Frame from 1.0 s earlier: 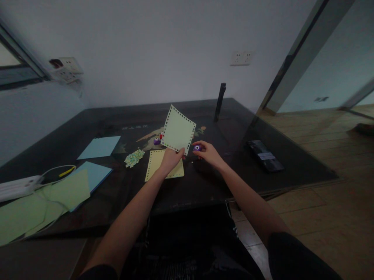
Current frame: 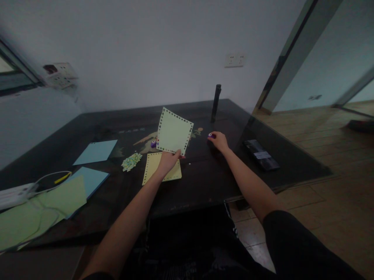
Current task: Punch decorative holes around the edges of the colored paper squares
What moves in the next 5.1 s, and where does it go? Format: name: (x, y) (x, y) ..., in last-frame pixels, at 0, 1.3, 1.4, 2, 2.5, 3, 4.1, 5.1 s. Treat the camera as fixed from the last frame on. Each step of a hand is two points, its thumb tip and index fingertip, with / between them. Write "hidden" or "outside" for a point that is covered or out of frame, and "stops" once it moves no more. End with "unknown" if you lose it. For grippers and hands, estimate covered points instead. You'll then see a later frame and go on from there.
pale green punched paper square: (175, 131) (187, 135) (186, 135) (188, 134) (204, 132) (216, 151) (216, 157) (215, 156)
left hand: (180, 151)/(183, 148) (179, 149)/(179, 152) (178, 148)/(178, 150) (176, 146)/(175, 149) (187, 145)/(184, 132) (203, 160)/(205, 155) (195, 154)/(199, 151) (209, 168)/(209, 159)
right hand: (209, 138)/(209, 135) (202, 136)/(203, 137) (202, 137)/(203, 137) (202, 136)/(204, 136) (218, 136)/(220, 136) (228, 152)/(228, 149) (224, 157)/(222, 148) (224, 158)/(222, 150)

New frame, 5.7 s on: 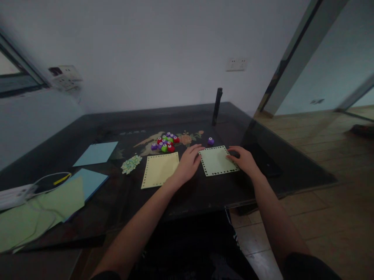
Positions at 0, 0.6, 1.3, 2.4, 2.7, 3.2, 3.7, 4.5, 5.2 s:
yellow punched paper square: (160, 170) (160, 170) (162, 169) (161, 165) (164, 155) (168, 145) (173, 135) (193, 131) (194, 130)
left hand: (200, 156)/(206, 149) (149, 155)/(153, 152) (157, 161)/(156, 154) (153, 152)/(152, 151) (153, 150)/(156, 148) (158, 153)/(159, 155) (154, 149)/(158, 152) (173, 147)/(168, 144) (157, 145)/(159, 143)
right hand: (228, 156)/(227, 151) (195, 143)/(194, 143) (174, 160)/(173, 153) (174, 153)/(174, 151) (175, 153)/(176, 153) (177, 150)/(175, 148) (178, 148)/(178, 145) (194, 144)/(194, 144) (195, 144)/(195, 144)

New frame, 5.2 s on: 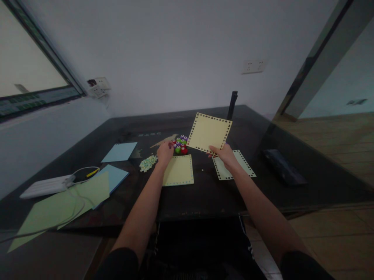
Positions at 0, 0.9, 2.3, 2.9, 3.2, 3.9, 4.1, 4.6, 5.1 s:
green craft punch: (178, 150) (179, 143) (197, 151) stops
left hand: (172, 146)/(173, 145) (182, 144)/(180, 139) (200, 153)/(198, 150) stops

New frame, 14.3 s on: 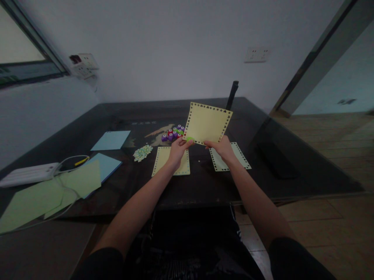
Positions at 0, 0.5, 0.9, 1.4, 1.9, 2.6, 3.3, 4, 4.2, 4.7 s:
yellow punched paper square: (207, 124) (208, 124) (207, 125) (206, 126) (209, 124) (213, 122) (212, 122) (220, 117) (231, 113) (247, 122)
green craft punch: (190, 140) (190, 140) (190, 140) (191, 141) (194, 141) (199, 152) (198, 156) (196, 145) (198, 143) (213, 131)
left hand: (194, 140)/(192, 138) (193, 141)/(193, 137) (194, 141)/(192, 137) (194, 141)/(194, 138) (197, 142)/(196, 142) (202, 158)/(203, 151) (194, 162)/(206, 153) (199, 146)/(200, 142) (202, 145)/(202, 140) (218, 136)/(215, 135)
right hand: (204, 142)/(205, 138) (204, 143)/(205, 139) (204, 143)/(205, 139) (205, 141)/(206, 137) (207, 139)/(208, 137) (210, 137)/(211, 135) (210, 137)/(210, 136) (217, 132)/(217, 129) (225, 129)/(225, 127) (242, 136)/(242, 135)

